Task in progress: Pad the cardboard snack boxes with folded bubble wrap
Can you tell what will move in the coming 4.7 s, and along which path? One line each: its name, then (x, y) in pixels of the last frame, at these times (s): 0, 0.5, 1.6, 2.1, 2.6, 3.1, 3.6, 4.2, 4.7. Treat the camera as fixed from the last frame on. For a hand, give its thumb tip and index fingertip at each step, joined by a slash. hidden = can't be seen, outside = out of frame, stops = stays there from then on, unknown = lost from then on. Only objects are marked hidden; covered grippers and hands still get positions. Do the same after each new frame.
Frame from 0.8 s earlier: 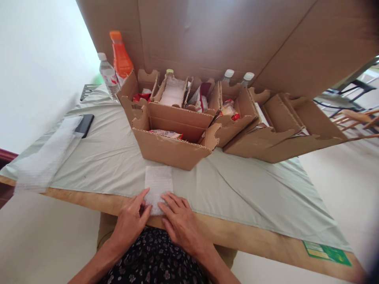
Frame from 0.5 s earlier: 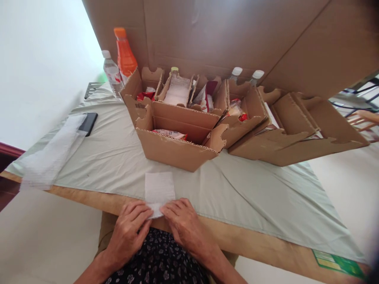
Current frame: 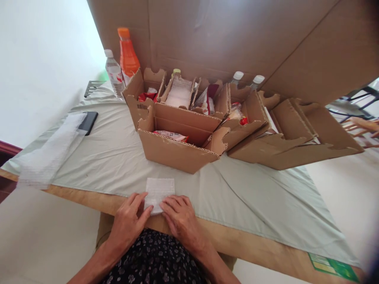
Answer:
small bubble wrap piece: (159, 195) (160, 215) (200, 125) (199, 131) (198, 137) (208, 127) (171, 144) (122, 138) hidden
open cardboard box with red snack packets: (180, 142) (180, 142) (180, 142) (180, 142) (180, 142) (180, 130) (145, 157) (101, 156) hidden
left hand: (147, 205)/(147, 196) (160, 214)/(161, 213) unknown
right hand: (167, 212)/(160, 207) (172, 223)/(173, 197) (206, 131)/(202, 129) (197, 141)/(198, 145) (246, 130)/(240, 130) (210, 165)/(213, 152) (176, 174)/(179, 157) (132, 163)/(135, 142) (115, 196)/(108, 174)

